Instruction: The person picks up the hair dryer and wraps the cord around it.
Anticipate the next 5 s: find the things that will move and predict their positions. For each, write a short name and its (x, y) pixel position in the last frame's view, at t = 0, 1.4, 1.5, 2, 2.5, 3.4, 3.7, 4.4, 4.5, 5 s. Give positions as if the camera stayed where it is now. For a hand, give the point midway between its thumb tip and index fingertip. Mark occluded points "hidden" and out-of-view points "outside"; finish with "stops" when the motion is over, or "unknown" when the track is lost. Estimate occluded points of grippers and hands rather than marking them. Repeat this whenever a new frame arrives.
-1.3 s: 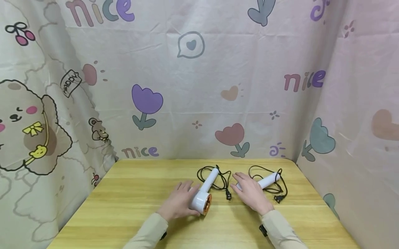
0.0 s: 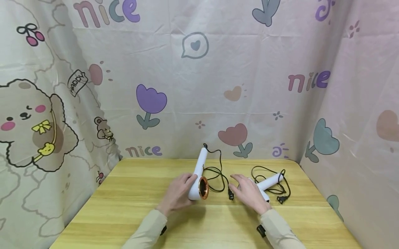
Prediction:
white hair dryer with black cord: (198, 178) (185, 171) (185, 172) (186, 174) (186, 174) (183, 178) (184, 178) (183, 182) (182, 181) (182, 178)
left hand: (193, 191) (169, 172) (167, 172) (173, 170) (174, 169) (173, 173) (173, 173) (172, 175) (171, 175) (170, 172)
right hand: (227, 182) (219, 161) (218, 164) (216, 168) (218, 170) (214, 179) (214, 176) (211, 186) (210, 185) (212, 178)

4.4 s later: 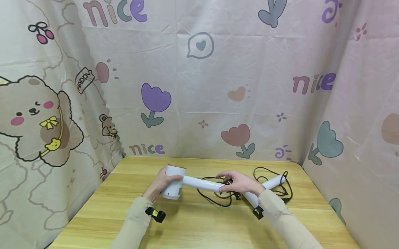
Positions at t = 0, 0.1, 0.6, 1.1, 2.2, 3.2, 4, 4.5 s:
white hair dryer with black cord: (186, 181) (185, 180) (185, 176) (187, 172) (188, 170) (183, 172) (185, 178) (187, 181)
right hand: (213, 185) (212, 185) (214, 177) (218, 169) (221, 169) (221, 172) (219, 181) (216, 186)

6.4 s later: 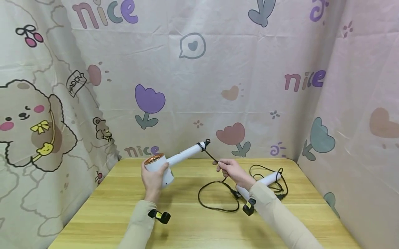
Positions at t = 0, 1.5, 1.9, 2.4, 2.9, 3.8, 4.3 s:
white hair dryer with black cord: (171, 162) (188, 171) (186, 167) (183, 162) (175, 161) (185, 163) (190, 170)
left hand: (154, 162) (173, 166) (171, 163) (168, 159) (159, 160) (171, 162) (179, 166)
right hand: (211, 164) (221, 151) (215, 154) (216, 158) (215, 160) (224, 163) (229, 160)

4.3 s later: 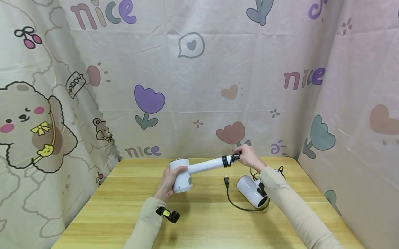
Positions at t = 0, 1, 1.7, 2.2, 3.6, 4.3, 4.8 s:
white hair dryer with black cord: (191, 169) (189, 167) (182, 160) (176, 161) (184, 170) (189, 176) (188, 175)
left hand: (179, 166) (174, 162) (165, 157) (158, 159) (172, 169) (177, 173) (175, 172)
right hand: (230, 159) (218, 159) (215, 160) (211, 169) (222, 168) (220, 155) (216, 155)

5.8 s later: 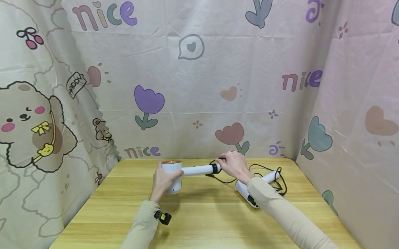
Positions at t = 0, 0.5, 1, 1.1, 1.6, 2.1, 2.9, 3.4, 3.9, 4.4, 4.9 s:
white hair dryer with black cord: (185, 172) (184, 168) (179, 165) (179, 165) (177, 165) (174, 165) (176, 166) (186, 172) (185, 176) (186, 176) (180, 167)
left hand: (170, 168) (167, 164) (162, 164) (162, 164) (161, 163) (161, 164) (166, 167) (174, 172) (175, 174) (173, 172) (162, 165)
right hand: (212, 161) (210, 163) (208, 164) (208, 164) (208, 164) (212, 169) (221, 166) (226, 160) (217, 155) (212, 156) (207, 158)

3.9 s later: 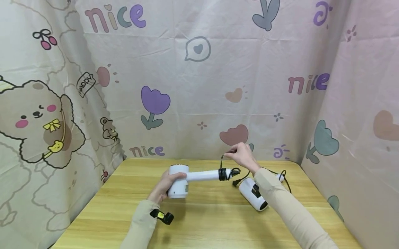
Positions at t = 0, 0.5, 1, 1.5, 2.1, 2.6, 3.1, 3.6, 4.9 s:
white hair dryer with black cord: (190, 176) (190, 176) (184, 167) (177, 162) (178, 162) (179, 163) (191, 169) (193, 175) (191, 174)
left hand: (179, 173) (178, 172) (167, 164) (162, 162) (166, 163) (168, 164) (182, 170) (182, 171) (177, 170)
right hand: (221, 156) (216, 156) (212, 158) (213, 160) (220, 158) (230, 161) (234, 156) (229, 152) (216, 153)

